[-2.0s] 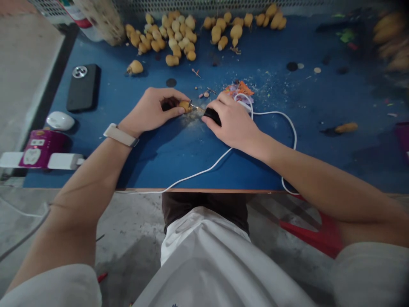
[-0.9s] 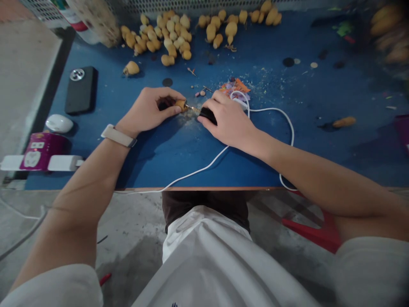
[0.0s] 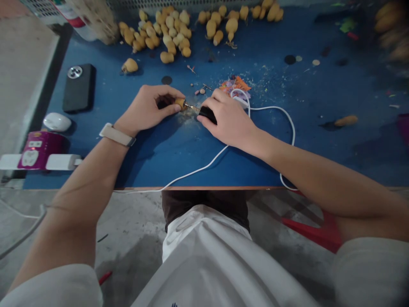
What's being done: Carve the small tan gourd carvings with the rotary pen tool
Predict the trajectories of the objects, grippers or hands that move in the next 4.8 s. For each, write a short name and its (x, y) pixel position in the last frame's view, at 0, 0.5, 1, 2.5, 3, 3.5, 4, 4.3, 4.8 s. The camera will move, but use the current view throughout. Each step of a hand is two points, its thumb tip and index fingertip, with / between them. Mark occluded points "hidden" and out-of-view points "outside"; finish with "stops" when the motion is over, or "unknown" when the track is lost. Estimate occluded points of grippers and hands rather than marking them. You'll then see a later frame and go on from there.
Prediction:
small tan gourd: (180, 103) (180, 103) (180, 103) (182, 105) (184, 112) (188, 124) (195, 128) (189, 121) (188, 120)
black corded rotary pen tool: (208, 113) (207, 114) (207, 113) (223, 104) (229, 107) (231, 109) (229, 111) (223, 114) (223, 122)
left hand: (185, 108)/(182, 101) (186, 108)/(183, 102) (185, 108)/(183, 101) (186, 113)/(185, 103) (186, 120)/(187, 111) (189, 128)/(187, 121) (183, 123)/(178, 120) (192, 128)/(191, 118) (190, 120)/(192, 115)
right hand: (197, 117)/(197, 110) (198, 117)/(197, 111) (197, 118)/(197, 111) (207, 111)/(209, 102) (211, 114)/(213, 105) (215, 113)/(216, 109) (212, 116)/(217, 107) (207, 117)/(211, 114) (208, 123)/(212, 124)

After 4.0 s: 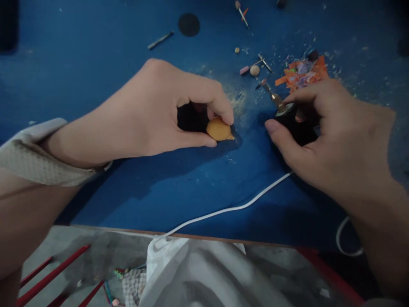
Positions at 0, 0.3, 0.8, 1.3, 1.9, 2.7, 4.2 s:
small tan gourd: (219, 130) (220, 123) (220, 122) (214, 113) (212, 109) (205, 95) (208, 81)
black corded rotary pen tool: (297, 122) (289, 129) (275, 136) (256, 126) (245, 121) (242, 113) (247, 104)
left hand: (204, 119)/(194, 109) (224, 138)/(224, 117) (232, 129)/(225, 111) (221, 127)/(216, 105) (219, 124)/(213, 101) (215, 114)/(204, 89) (209, 88)/(212, 74)
right hand: (263, 122)/(269, 105) (262, 128)/(256, 115) (253, 135)/(248, 129) (241, 128)/(241, 111) (242, 125)/(233, 113) (234, 116)/(231, 107) (237, 104)/(231, 92)

